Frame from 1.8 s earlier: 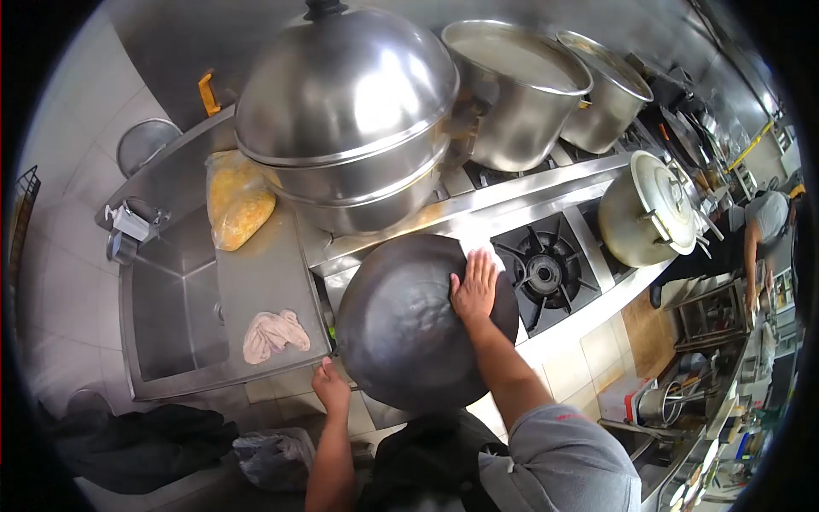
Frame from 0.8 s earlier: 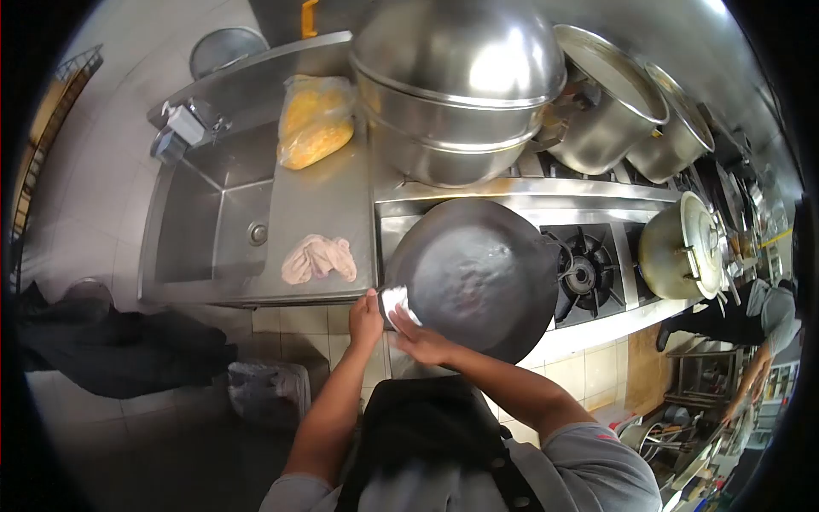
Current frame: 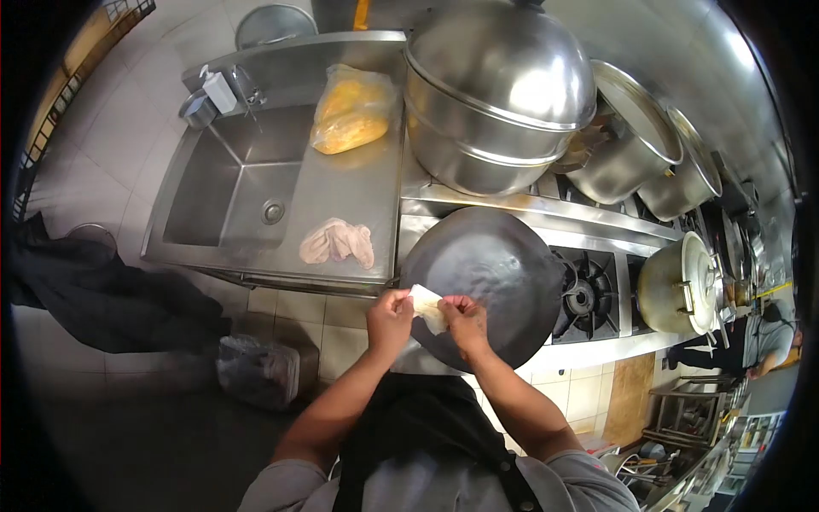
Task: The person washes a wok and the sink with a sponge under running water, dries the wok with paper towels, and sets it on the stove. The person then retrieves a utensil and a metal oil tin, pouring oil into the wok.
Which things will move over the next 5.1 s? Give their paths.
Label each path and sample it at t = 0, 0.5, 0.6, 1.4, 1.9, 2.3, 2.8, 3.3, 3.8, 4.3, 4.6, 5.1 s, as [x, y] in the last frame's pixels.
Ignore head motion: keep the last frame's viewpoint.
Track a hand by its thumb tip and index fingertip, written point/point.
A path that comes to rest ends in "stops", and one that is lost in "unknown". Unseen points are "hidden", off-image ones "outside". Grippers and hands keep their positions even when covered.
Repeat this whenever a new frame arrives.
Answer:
white paper towel: [427, 307] [458, 284] [451, 259] [270, 339] hidden hidden hidden hidden hidden hidden hidden hidden
steel pot with long-handled utensils: [619, 468] [619, 468] [619, 468] [619, 468] [619, 468] [619, 468] [619, 468] [616, 470] [620, 467] [644, 463] [646, 497] outside
left hand: [412, 298]/[412, 293] [408, 314]/[405, 297] [382, 302]/[376, 289] [260, 333]/[255, 334] [333, 396]/[326, 397] [473, 413]/[467, 412] [585, 397]/[582, 397] [652, 398]/[647, 396] [640, 403]/[633, 404] [670, 448]/[669, 442] [677, 480]/[678, 479] outside
right hand: [444, 299]/[442, 300] [457, 282]/[457, 276] [451, 264]/[451, 255] [454, 327]/[461, 304] [601, 430]/[591, 438] [597, 480]/[592, 482] [627, 470]/[622, 471] [607, 473]/[597, 476] [615, 474]/[610, 477] [628, 481]/[624, 481] outside outside

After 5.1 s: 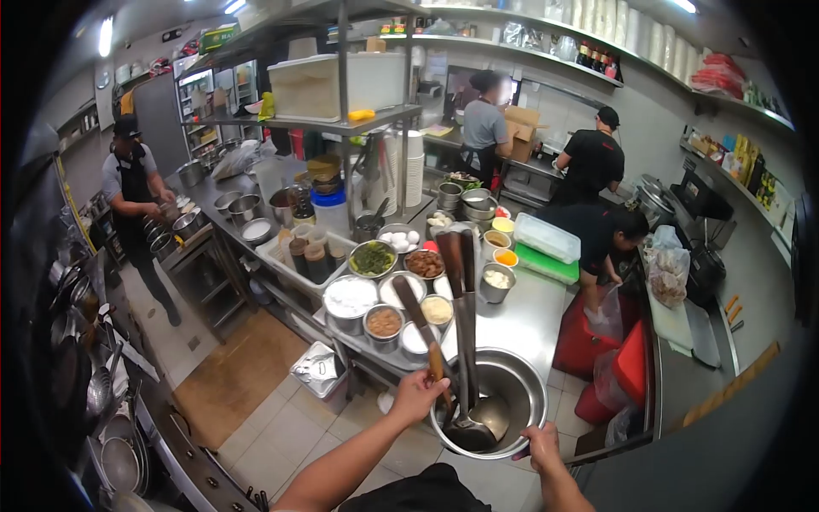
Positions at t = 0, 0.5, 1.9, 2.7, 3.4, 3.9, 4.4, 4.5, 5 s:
steel pot with long-handled utensils: [488, 403] [522, 354] [522, 354] [522, 354] [522, 354] hidden hidden hidden hidden
square metal oil tin with red and white label: [320, 371] [320, 371] [320, 371] [330, 381] [331, 390] [302, 395] [271, 398] [268, 397] [264, 451]
left hand: [446, 379]/[441, 379] [451, 372]/[449, 367] [247, 415]/[251, 420] [321, 361]/[322, 362] [319, 373]/[320, 374] [292, 372]/[290, 375] [221, 352]/[218, 368] [208, 364]/[207, 380] [215, 499]/[221, 508]
right hand: [525, 426]/[522, 423] [534, 381]/[525, 386] [312, 389]/[318, 393] [379, 432]/[383, 437] [368, 435]/[370, 439] [358, 425]/[360, 430] [301, 387]/[304, 395] [289, 387]/[291, 394] [298, 437]/[301, 447]

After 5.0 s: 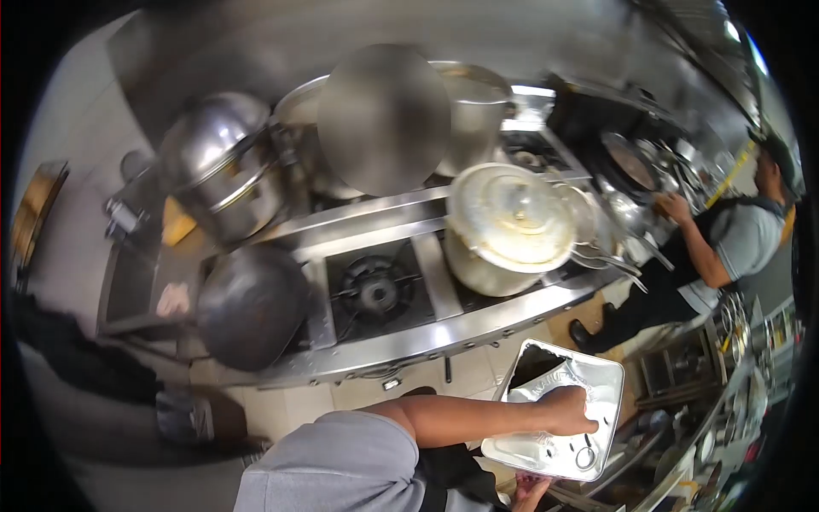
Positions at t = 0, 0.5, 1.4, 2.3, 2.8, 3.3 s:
square metal oil tin with red and white label: [554, 412] [416, 410] [301, 383] [295, 387] [291, 384] [289, 383]
left hand: [590, 423]/[573, 411] [399, 420]/[390, 402] [244, 348]/[250, 343] [237, 341]/[245, 339] [235, 338]/[244, 334] [233, 336]/[242, 335]
right hand: [554, 464]/[543, 459] [501, 453]/[492, 446] [420, 449]/[411, 451] [419, 465]/[407, 470] [410, 465]/[398, 473] [406, 465]/[395, 471]

